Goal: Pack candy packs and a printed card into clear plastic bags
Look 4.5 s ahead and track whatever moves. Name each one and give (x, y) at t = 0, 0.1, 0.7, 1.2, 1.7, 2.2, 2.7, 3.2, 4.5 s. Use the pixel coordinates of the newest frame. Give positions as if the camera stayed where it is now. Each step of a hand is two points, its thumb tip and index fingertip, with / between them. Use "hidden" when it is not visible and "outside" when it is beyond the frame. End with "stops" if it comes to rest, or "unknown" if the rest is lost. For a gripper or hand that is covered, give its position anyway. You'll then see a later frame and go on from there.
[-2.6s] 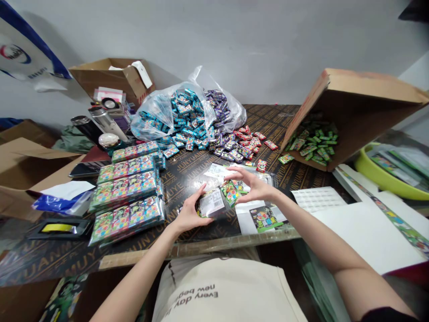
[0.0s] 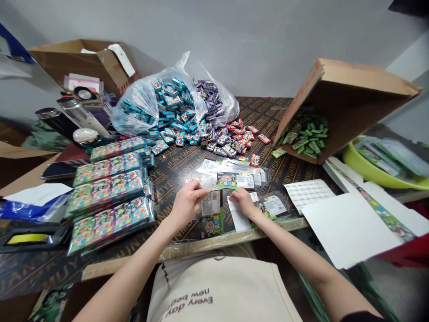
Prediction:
clear plastic bag with printed card: (211, 213) (211, 213) (211, 214) (208, 211) (190, 207) (209, 207) (209, 215) (210, 215) (144, 209)
left hand: (206, 194)/(213, 192) (206, 193)/(211, 191) (204, 195)/(207, 196) (201, 192)/(202, 187) (200, 226)/(210, 210) (203, 190)/(203, 181) (205, 192)/(202, 191) (205, 198)/(211, 196) (145, 233)/(150, 214)
right hand: (232, 198)/(232, 202) (233, 199)/(232, 203) (205, 191)/(212, 190) (228, 177)/(226, 171) (241, 197)/(241, 195) (244, 196)/(241, 199) (215, 188)/(215, 175) (225, 193)/(221, 185) (240, 186)/(243, 171)

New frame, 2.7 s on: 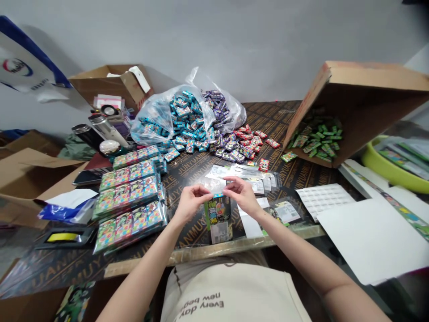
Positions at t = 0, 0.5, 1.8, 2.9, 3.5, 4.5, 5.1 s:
clear plastic bag with printed card: (219, 218) (221, 219) (164, 211) (125, 223) stops
clear plastic bag with printed card: (247, 186) (247, 186) (242, 185) (207, 220) (205, 214) (217, 208) (221, 216)
left hand: (214, 196)/(211, 195) (215, 202)/(220, 200) (161, 233)/(165, 216) (208, 210)/(221, 204) (206, 206)/(215, 202) (210, 207)/(210, 198) (209, 194)/(214, 194)
right hand: (224, 192)/(223, 180) (234, 197)/(229, 190) (248, 191)/(252, 176) (218, 198)/(223, 179) (219, 194)/(224, 172) (219, 208)/(217, 199) (231, 186)/(223, 189)

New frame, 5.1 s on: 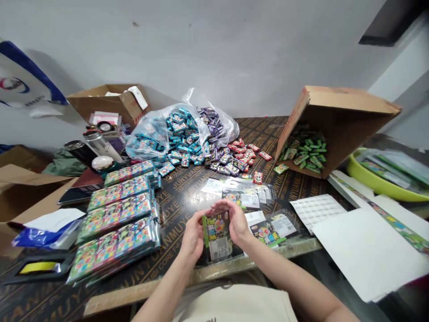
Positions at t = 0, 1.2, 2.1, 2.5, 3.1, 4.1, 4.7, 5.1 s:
clear plastic bag with printed card: (218, 234) (220, 241) (213, 238) (204, 223) (212, 218) (202, 223) (204, 223) (203, 217)
blue candy pack: hidden hidden hidden hidden hidden (207, 219) (232, 211) (221, 209)
handful of blue candy packs: hidden hidden hidden hidden (177, 160) (185, 187) stops
left hand: (205, 210)/(210, 210) (213, 230)/(214, 224) (202, 220)/(204, 222) (190, 228)/(188, 215) (210, 222)/(216, 212) (211, 213)/(211, 218) (211, 236)/(207, 205) (206, 231)/(198, 201)
right hand: (227, 201)/(219, 205) (226, 223)/(221, 217) (223, 232)/(221, 213) (191, 204)/(190, 193) (170, 161)/(172, 153) (216, 235)/(207, 204) (236, 223)/(232, 203) (227, 225)/(231, 193)

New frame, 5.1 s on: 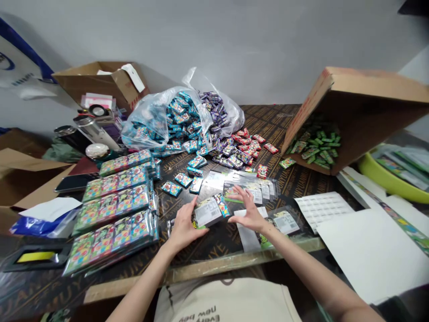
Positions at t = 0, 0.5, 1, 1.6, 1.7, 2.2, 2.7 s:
clear plastic bag with printed card: (202, 215) (193, 224) (189, 227) (189, 227) (191, 225) (202, 219) (199, 226)
purple candy pack: hidden hidden (236, 160) (217, 202) (224, 202) (220, 212) hidden
left hand: (206, 228)/(198, 197) (201, 236)/(200, 208) (213, 206)/(211, 198) (211, 207)/(214, 205) (214, 224)/(207, 202) (208, 232)/(203, 199) (205, 236)/(209, 209)
right hand: (229, 224)/(234, 190) (237, 162)/(235, 157) (236, 163)/(231, 163) (220, 215)/(219, 190) (225, 214)/(224, 190) (224, 235)/(223, 198) (260, 173)/(262, 159)

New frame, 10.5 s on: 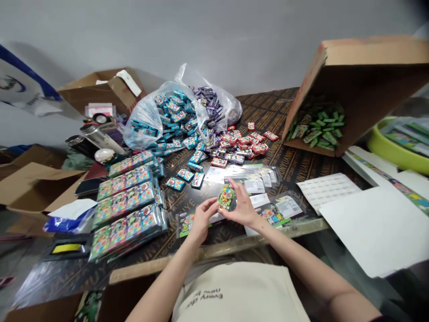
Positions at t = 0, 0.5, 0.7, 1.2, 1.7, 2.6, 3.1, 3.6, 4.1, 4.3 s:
clear plastic bag with printed card: (200, 220) (200, 220) (205, 218) (212, 212) (211, 222) (212, 224) (217, 224) (218, 221) (216, 223) (214, 224)
green candy pack: (227, 197) (226, 215) (232, 203) hidden hidden hidden hidden hidden hidden hidden
left hand: (219, 209)/(217, 200) (219, 214)/(213, 197) (213, 229)/(210, 198) (212, 205)/(205, 191) (200, 198)/(202, 199) (207, 200)/(206, 197) (209, 205)/(210, 205) (211, 208)/(217, 208) (208, 206)/(218, 203) (207, 205)/(216, 203)
right hand: (222, 210)/(228, 181) (230, 227)/(222, 202) (234, 217)/(231, 193) (230, 184)/(235, 175) (221, 190)/(226, 179) (218, 196)/(216, 194) (221, 198)/(219, 199) (263, 191)/(263, 189) (265, 193)/(265, 195) (252, 186)/(253, 188)

